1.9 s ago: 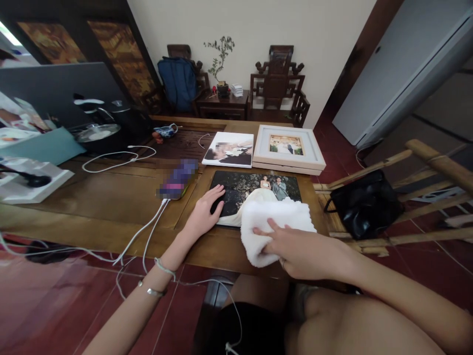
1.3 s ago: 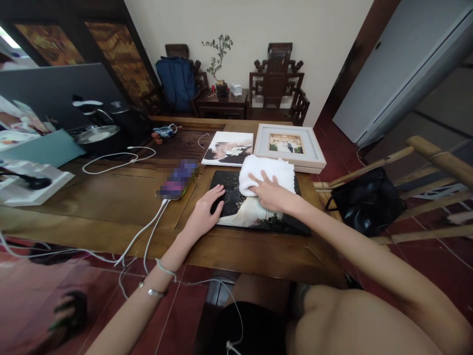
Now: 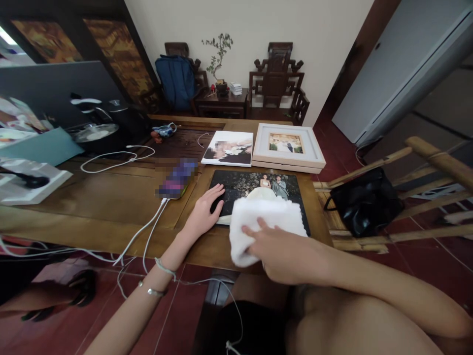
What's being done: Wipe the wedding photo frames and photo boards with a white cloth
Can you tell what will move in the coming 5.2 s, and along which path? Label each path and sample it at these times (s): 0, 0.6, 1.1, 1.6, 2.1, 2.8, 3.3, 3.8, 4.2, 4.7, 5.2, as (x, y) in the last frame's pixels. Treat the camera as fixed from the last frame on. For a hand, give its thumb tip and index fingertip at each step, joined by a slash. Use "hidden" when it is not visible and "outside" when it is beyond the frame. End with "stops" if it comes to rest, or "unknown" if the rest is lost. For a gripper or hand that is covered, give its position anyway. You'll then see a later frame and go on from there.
folded white cloth: (266, 227) (260, 175) (258, 229) (257, 176) (259, 226) (235, 198) (263, 189) (241, 174) (285, 183) (289, 208) (284, 176)
left hand: (223, 201)/(228, 192) (223, 201)/(228, 192) (223, 201)/(227, 191) (223, 201)/(228, 191) (223, 201)/(227, 191) (197, 190)/(206, 174) (224, 200)/(227, 190) stops
right hand: (269, 254)/(246, 251) (258, 189)/(241, 187) (263, 255)/(241, 258) (255, 193)/(239, 190) (261, 252)/(240, 253) (232, 220)/(221, 217) (262, 205)/(248, 206) (237, 186)/(223, 185) (290, 202)/(272, 198) (301, 229)/(279, 230) (288, 185)/(273, 183)

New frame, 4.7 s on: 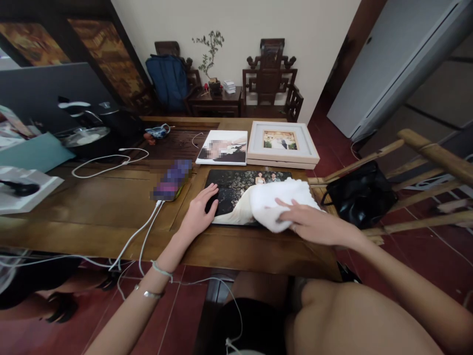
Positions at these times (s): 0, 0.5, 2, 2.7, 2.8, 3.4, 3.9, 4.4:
folded white cloth: (284, 204) (279, 173) (266, 216) (258, 200) (255, 221) (251, 178) (249, 203) (229, 194)
left hand: (218, 201)/(222, 191) (218, 200)/(221, 191) (218, 201)/(221, 191) (218, 200)/(221, 190) (218, 200)/(221, 189) (217, 200)/(221, 186) (216, 199)/(221, 187) (185, 188)/(199, 173)
right hand: (297, 225)/(275, 226) (283, 182)/(268, 180) (274, 236)/(253, 241) (260, 221)/(240, 221) (262, 241)/(241, 246) (244, 199)/(231, 192) (242, 225)/(230, 221) (223, 215)/(213, 212)

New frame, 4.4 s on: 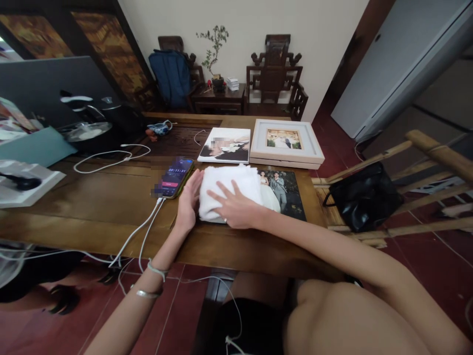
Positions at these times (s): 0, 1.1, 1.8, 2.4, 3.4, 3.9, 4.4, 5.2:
folded white cloth: (231, 193) (242, 172) (281, 224) (284, 175) (288, 172) (290, 220) (285, 172) (282, 183)
left hand: (187, 186)/(201, 170) (220, 199)/(224, 188) stops
right hand: (224, 214)/(214, 210) (229, 182)/(222, 180) (291, 254)/(273, 257) (274, 191)/(266, 190) (279, 186)/(271, 184) (292, 242)/(278, 242) (277, 186)/(268, 183) (275, 193)/(265, 189)

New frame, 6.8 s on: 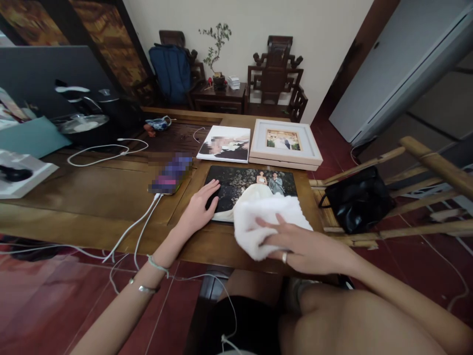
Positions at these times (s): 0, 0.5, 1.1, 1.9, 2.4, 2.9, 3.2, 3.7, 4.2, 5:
folded white cloth: (270, 224) (267, 175) (260, 225) (256, 228) (260, 172) (251, 219) (256, 172) (252, 220) (249, 176) (249, 169)
right hand: (275, 249)/(254, 254) (255, 194)/(244, 186) (267, 249)/(246, 252) (259, 254)/(239, 255) (253, 191)/(240, 184) (252, 245)/(236, 245) (250, 191)/(236, 186) (252, 241)/(240, 245) (238, 195)/(226, 188) (240, 180)/(228, 178)

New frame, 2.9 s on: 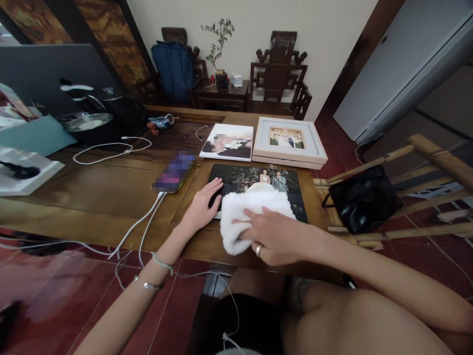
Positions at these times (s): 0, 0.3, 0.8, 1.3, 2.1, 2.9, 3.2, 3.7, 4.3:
folded white cloth: (255, 218) (259, 170) (255, 219) (252, 174) (252, 167) (289, 187) (290, 222) (286, 171) (287, 213)
right hand: (255, 244)/(239, 243) (253, 189)/(239, 184) (255, 240)/(243, 244) (241, 193)/(229, 186) (244, 178)/(231, 176) (287, 209)/(273, 206) (298, 245)/(281, 247) (285, 181)/(271, 180) (295, 235)/(278, 236)

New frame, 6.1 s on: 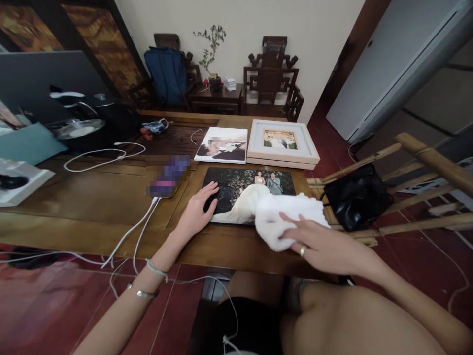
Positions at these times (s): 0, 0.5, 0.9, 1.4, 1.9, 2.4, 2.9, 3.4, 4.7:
folded white cloth: (290, 220) (269, 174) (270, 224) (261, 176) (260, 233) (255, 171) (252, 226) (251, 169) (227, 208)
left hand: (218, 200)/(223, 190) (218, 200)/(222, 190) (218, 200)/(222, 190) (218, 200)/(223, 190) (218, 200)/(223, 190) (218, 200)/(223, 190) (218, 200)/(223, 190) (218, 200)/(222, 190) (187, 188)/(197, 171)
right hand: (293, 242)/(279, 241) (263, 191)/(251, 188) (274, 251)/(257, 250) (255, 191)/(244, 189) (264, 254)/(249, 258) (247, 187)/(237, 183) (255, 248)/(238, 251) (243, 182)/(232, 180) (228, 234)/(215, 235)

